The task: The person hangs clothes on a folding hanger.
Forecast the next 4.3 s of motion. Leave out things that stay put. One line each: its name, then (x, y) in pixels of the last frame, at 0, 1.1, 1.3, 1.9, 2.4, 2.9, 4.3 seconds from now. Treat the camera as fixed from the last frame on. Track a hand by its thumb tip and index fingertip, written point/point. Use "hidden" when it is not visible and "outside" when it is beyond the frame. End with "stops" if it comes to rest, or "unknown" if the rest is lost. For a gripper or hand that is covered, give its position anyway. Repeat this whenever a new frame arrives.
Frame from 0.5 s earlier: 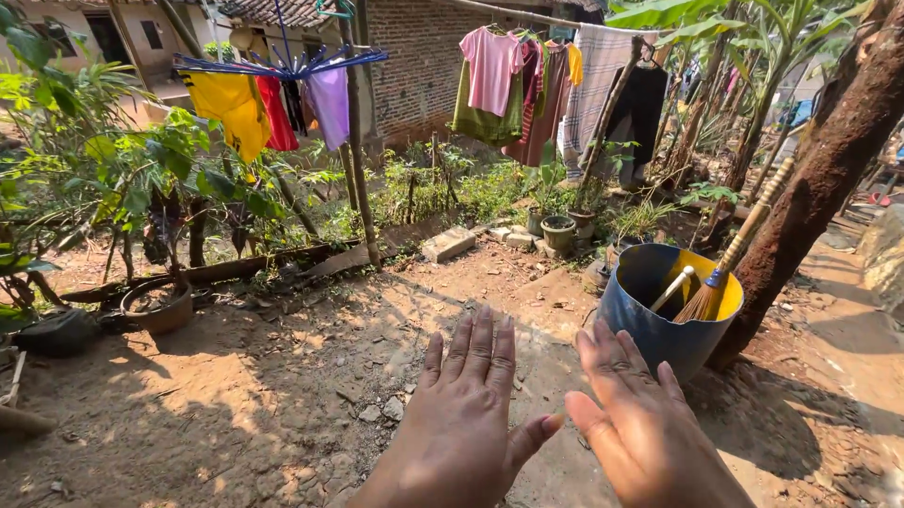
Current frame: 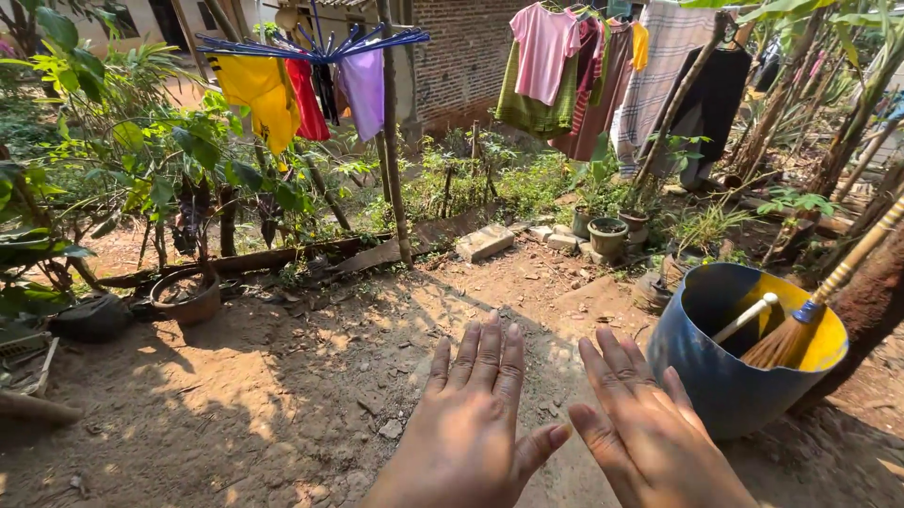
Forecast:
left hand: (560, 429)/(504, 333) (483, 146)/(460, 111) (472, 123)/(453, 88) (468, 98)/(450, 72) (474, 71)/(458, 49) (476, 67)/(465, 47) (486, 20)/(476, 3)
right hand: (583, 415)/(584, 340) (496, 150)/(510, 119) (487, 126)/(501, 101) (484, 98)/(498, 81) (484, 70)/(496, 55) (481, 69)/(494, 53) (493, 26)/(502, 12)

